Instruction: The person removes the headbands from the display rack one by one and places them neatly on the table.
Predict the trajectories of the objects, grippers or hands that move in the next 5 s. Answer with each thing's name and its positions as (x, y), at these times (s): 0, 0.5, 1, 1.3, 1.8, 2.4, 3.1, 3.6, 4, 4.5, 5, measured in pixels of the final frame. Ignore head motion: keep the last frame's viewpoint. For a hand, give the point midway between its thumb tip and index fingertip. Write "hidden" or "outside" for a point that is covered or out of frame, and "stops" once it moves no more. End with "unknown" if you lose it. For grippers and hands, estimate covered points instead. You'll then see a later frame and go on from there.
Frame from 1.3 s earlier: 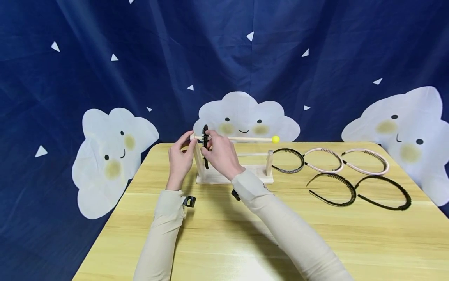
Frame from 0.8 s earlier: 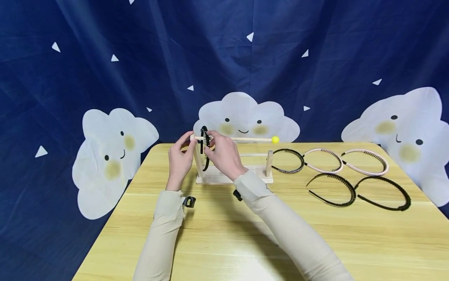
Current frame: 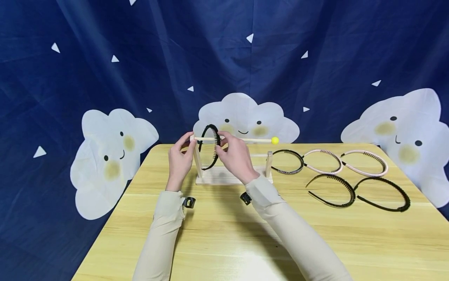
black toothed headband: (210, 147) (213, 146) (219, 145) (224, 146) (234, 145) (244, 148) (255, 147) (267, 150) (278, 153) (288, 164) (289, 166)
right hand: (215, 139) (221, 139) (228, 138) (235, 139) (247, 141) (259, 145) (273, 147) (286, 150) (299, 154) (310, 165) (311, 168)

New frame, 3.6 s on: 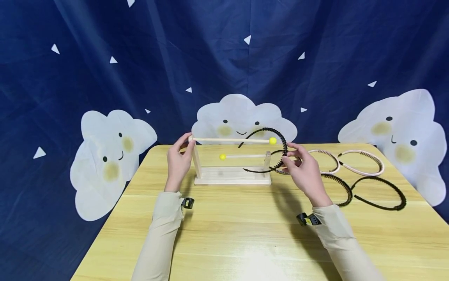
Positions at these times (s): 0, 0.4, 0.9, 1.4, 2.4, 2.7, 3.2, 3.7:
black toothed headband: (265, 150) (276, 152) (286, 164) (287, 166) (297, 159) (297, 169) (295, 178) (295, 183)
right hand: (284, 150) (296, 154) (307, 165) (308, 168) (321, 164) (321, 175) (318, 186) (316, 191)

